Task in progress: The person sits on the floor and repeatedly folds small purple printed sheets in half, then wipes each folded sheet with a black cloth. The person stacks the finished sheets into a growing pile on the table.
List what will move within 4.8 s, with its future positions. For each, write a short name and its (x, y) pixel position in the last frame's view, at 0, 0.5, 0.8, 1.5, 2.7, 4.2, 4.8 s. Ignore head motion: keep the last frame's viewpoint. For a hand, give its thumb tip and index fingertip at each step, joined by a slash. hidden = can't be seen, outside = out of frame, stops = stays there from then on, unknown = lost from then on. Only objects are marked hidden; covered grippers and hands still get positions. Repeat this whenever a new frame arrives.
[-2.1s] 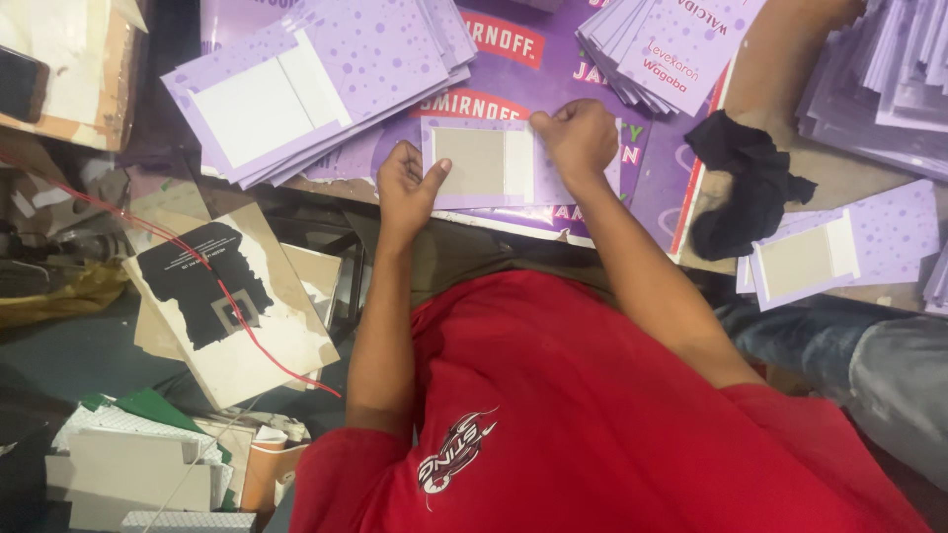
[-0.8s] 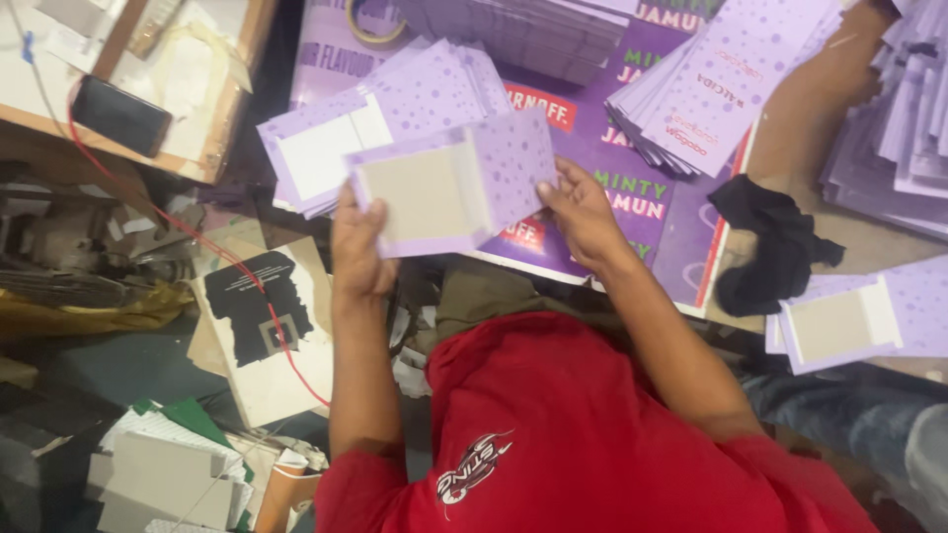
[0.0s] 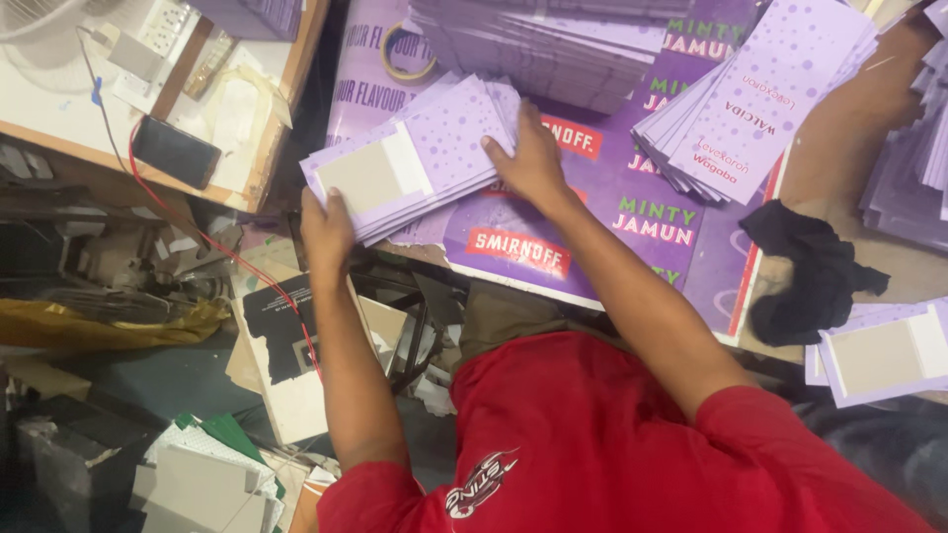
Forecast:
purple dotted sheet with grey panel: (413, 155) (430, 158) (435, 164) (447, 182) (516, 265) (501, 232) (438, 148)
stack of purple dotted sheets: (416, 167) (430, 170) (435, 177) (444, 187) (511, 233) (500, 225) (438, 161)
left hand: (332, 192)/(325, 186) (372, 175)/(322, 195) (358, 167)/(351, 178) (381, 191)/(357, 182) (457, 289)/(407, 209) (426, 245)/(405, 200) (357, 139)/(354, 138)
right hand: (486, 141)/(527, 96) (490, 159)/(507, 123) (493, 166)/(498, 132) (501, 156)/(502, 132) (585, 268)/(604, 169) (575, 218)/(584, 172) (515, 159)/(549, 178)

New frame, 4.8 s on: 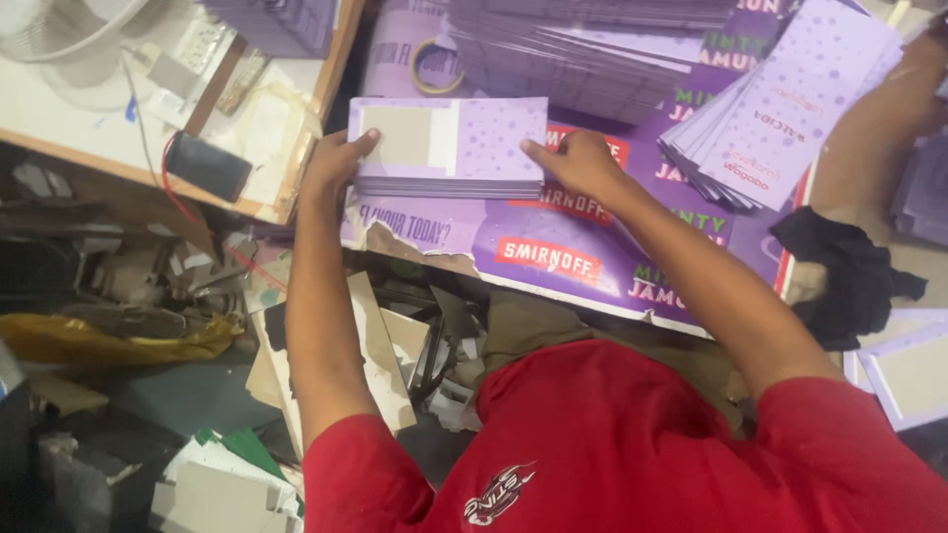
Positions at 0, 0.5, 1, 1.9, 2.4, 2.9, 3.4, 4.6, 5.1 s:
purple dotted sheet with grey panel: (449, 138) (481, 137) stops
stack of purple dotted sheets: (449, 150) (472, 145) stops
purple dotted sheet with white panel: (798, 102) (822, 125) (911, 216) (620, 259) (656, 269) stops
black cloth: (844, 277) (844, 277) (844, 277) (844, 277) (844, 277) (844, 277) (765, 225) outside outside
left hand: (369, 131)/(366, 131) (731, 186)/(716, 161) (613, 166)/(679, 177) (507, 280)/(506, 277) (509, 283)/(503, 286) (504, 282)/(496, 285) (483, 272)/(475, 274) (500, 266)/(486, 270) (502, 264)/(491, 270)
right hand: (525, 147)/(558, 166) (784, 188)/(789, 195) (786, 311)/(787, 304) (714, 318)/(715, 292) (883, 333)/(916, 327) (849, 330)/(863, 307) (757, 218)/(803, 201) outside outside

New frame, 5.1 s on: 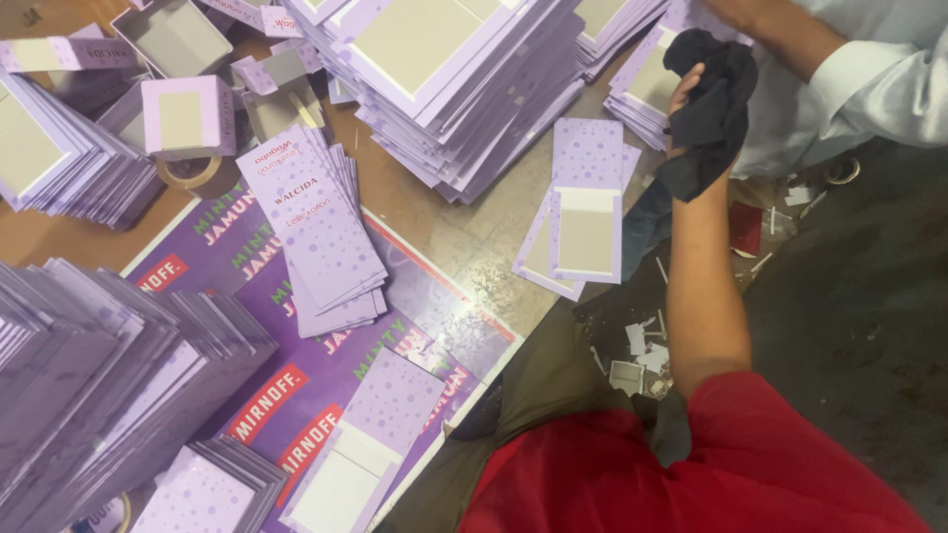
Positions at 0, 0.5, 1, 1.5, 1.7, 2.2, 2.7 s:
black cloth: (708, 111) (586, 255) (376, 424) (367, 465) (385, 385) (555, 276) (645, 196)
left hand: (351, 506)/(355, 513) (356, 528)/outside (372, 447)/(348, 441) (347, 452)/(328, 425) (345, 459)/(325, 428) (345, 451)/(324, 419) (337, 453)/(318, 423)
right hand: (740, 79)/(736, 50) (592, 233)/(565, 213) (399, 392)/(372, 362) (383, 425)/(384, 415) (419, 347)/(419, 333) (513, 259)/(497, 323) (680, 171)/(629, 170)

